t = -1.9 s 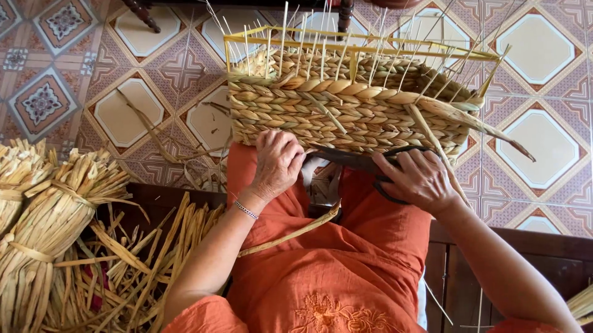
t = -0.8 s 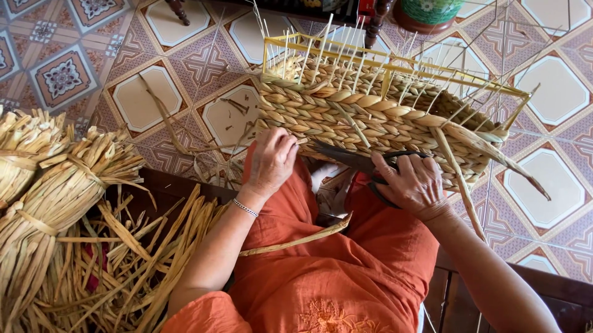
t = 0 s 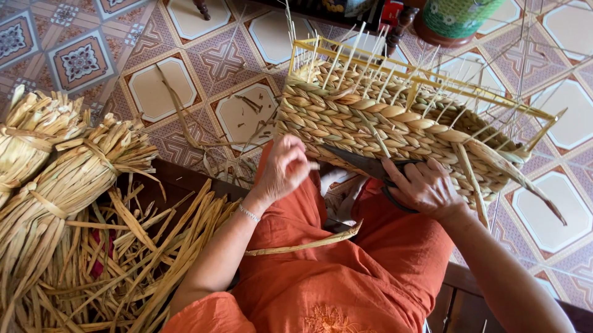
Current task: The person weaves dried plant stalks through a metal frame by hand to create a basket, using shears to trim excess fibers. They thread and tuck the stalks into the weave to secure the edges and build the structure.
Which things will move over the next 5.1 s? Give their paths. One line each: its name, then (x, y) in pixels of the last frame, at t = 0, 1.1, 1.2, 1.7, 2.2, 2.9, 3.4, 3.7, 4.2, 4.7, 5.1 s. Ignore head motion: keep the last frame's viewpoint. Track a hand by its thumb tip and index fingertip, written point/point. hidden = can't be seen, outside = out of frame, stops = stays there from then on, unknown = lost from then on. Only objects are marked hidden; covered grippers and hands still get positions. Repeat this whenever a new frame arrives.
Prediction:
woven basket with yellow metal frame: (400, 125) (399, 130) (402, 130) (392, 119) (394, 126) (391, 129) (390, 128) (394, 129) (394, 131) (390, 132) (398, 138)
black-handled shears: (380, 171) (330, 164) (333, 164) (411, 154) (406, 153) (409, 149) (438, 155) (422, 156) (428, 155) (474, 191) (501, 212)
left hand: (312, 163)/(301, 163) (278, 144)/(273, 147) (276, 143)/(271, 147) (338, 126)/(348, 116) (347, 110)/(348, 106) (334, 99)/(337, 94) (376, 119)/(377, 123) (376, 121)/(377, 120) (355, 112)/(354, 116) (375, 181)/(385, 172) (377, 215)/(377, 210)
right hand: (391, 188)/(386, 161) (343, 179)/(335, 152) (346, 181)/(338, 153) (413, 181)/(426, 145) (417, 176)/(421, 142) (414, 170)/(422, 141) (448, 181)/(459, 147) (427, 175)/(434, 141) (433, 175)/(442, 144) (478, 214)/(496, 185) (505, 237)/(524, 209)

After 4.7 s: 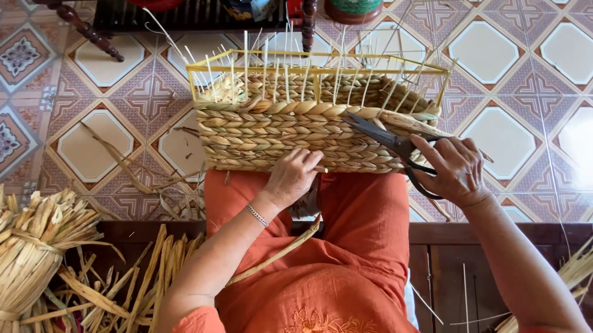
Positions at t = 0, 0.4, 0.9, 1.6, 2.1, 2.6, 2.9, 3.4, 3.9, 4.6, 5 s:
woven basket with yellow metal frame: (315, 116) (324, 118) (326, 119) (331, 118) (329, 120) (326, 109) (320, 111) (320, 113) (304, 117) (305, 115) (310, 117)
black-handled shears: (400, 147) (444, 157) (460, 170) (432, 170) (400, 165) (357, 158) (327, 177) (330, 176) (421, 183) (490, 267) (486, 275)
left hand: (314, 167)/(318, 155) (329, 197)/(328, 192) (369, 144)/(371, 141) (365, 132)/(360, 132) (266, 109)/(263, 108) (254, 103)/(270, 100) (246, 118)/(240, 105) (200, 169)/(198, 164) (309, 140)/(313, 129) (377, 109)/(373, 113) (382, 118)/(374, 123)
right hand: (411, 167)/(415, 136) (443, 180)/(448, 150) (441, 192)/(450, 162) (410, 189)/(416, 159) (400, 184)/(404, 154) (382, 176)/(382, 148) (357, 192)/(355, 161) (355, 196)/(358, 162) (399, 206)/(414, 180) (469, 267)/(490, 268) (466, 282)/(487, 281)

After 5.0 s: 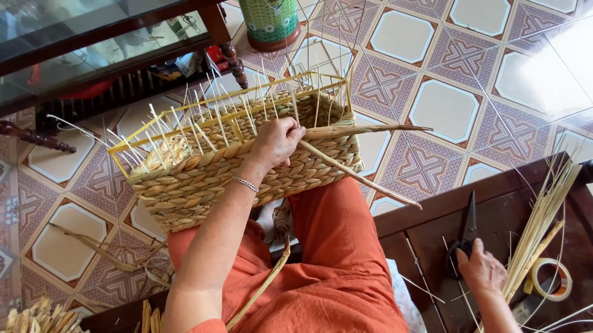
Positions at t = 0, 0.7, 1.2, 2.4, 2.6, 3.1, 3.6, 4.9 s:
black-handled shears: (468, 239) (462, 205) stops
left hand: (304, 132)/(300, 139) (300, 126)/(297, 138) (303, 126)/(299, 116) (312, 127)/(305, 134) (309, 128)/(311, 126) (318, 126)/(312, 128) (320, 150)/(316, 140) (306, 122)/(316, 112)
right hand: (458, 250)/(477, 242) (339, 143)/(338, 135) (338, 148)/(341, 134) (318, 137)/(317, 138) (336, 124)/(337, 124) (329, 173)/(339, 167) (342, 103)/(340, 110) (331, 152)/(334, 132)

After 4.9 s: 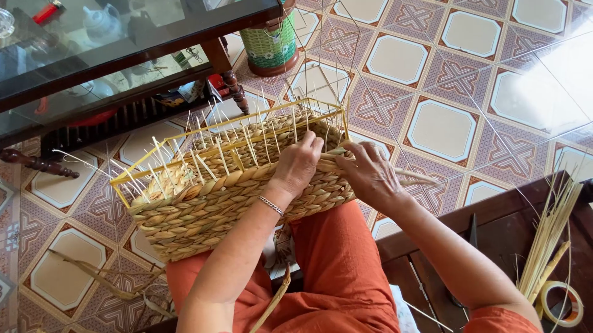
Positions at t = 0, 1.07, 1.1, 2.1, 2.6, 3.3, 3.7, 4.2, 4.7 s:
left hand: (309, 144)/(318, 134) (320, 159)/(320, 154) (319, 159)/(319, 154) (327, 150)/(337, 144) (347, 152)/(334, 154) (323, 147)/(324, 146) (327, 137)/(318, 112) (339, 147)/(338, 126) (340, 147)/(337, 144)
right hand: (334, 177)/(336, 158) (327, 149)/(340, 146) (325, 148)/(340, 145) (366, 153)/(379, 156) (360, 133)/(361, 136) (334, 145)/(353, 141) (354, 166)/(350, 143) (354, 134)/(352, 132) (347, 131)/(340, 118)

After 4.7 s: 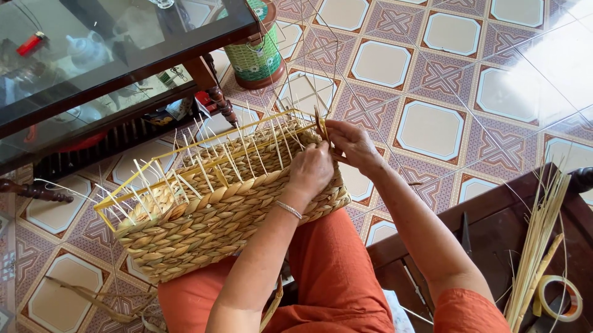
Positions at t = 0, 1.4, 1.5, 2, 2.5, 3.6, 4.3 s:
woven basket with yellow metal frame: (225, 196) (232, 192) (255, 185) (274, 220) (244, 257) (196, 306) (198, 308)
left hand: (327, 151)/(324, 148) (296, 122)/(293, 133) (268, 122)/(268, 134) (181, 241)/(185, 231) (164, 281)/(168, 280) (176, 293)/(163, 291) (180, 306)/(171, 295)
right hand: (332, 135)/(325, 123) (367, 147)/(364, 147) (375, 140)/(374, 138) (382, 216)/(383, 187) (355, 271)/(358, 244) outside (194, 313)/(164, 323)

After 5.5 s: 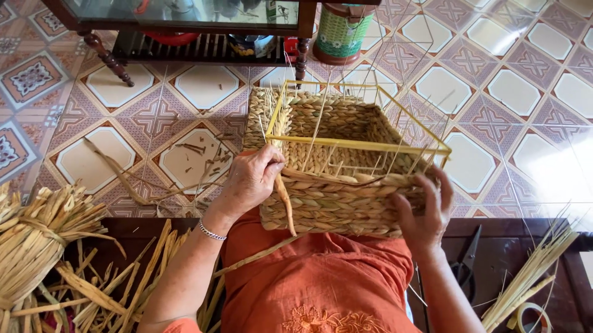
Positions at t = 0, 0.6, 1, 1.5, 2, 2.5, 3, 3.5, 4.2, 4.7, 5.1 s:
woven basket with yellow metal frame: (350, 165) (354, 161) (364, 167) stops
long dried stalk with a dark end: hidden hidden hidden (169, 248) (261, 248) (446, 242) (375, 204) (371, 202) (387, 215) (378, 227) (333, 199)
left hand: (284, 163)/(279, 161) (287, 162)/(283, 152) (211, 220)/(202, 212) (174, 258)/(172, 257) (251, 254)/(254, 247) (279, 187)/(278, 178) (289, 181)/(288, 177) (292, 174)/(289, 173) (296, 185)/(313, 167) (310, 186)/(313, 169) (309, 182)/(309, 180)
right hand: (396, 195)/(419, 175) (343, 206)/(335, 197) (310, 204)/(304, 178) (314, 207)/(307, 186) (302, 237)/(299, 223) (503, 183)/(485, 180) (316, 183)/(324, 177) (303, 181)/(313, 182) (328, 175)/(331, 167) (317, 194)/(316, 190) (335, 182)/(347, 181)

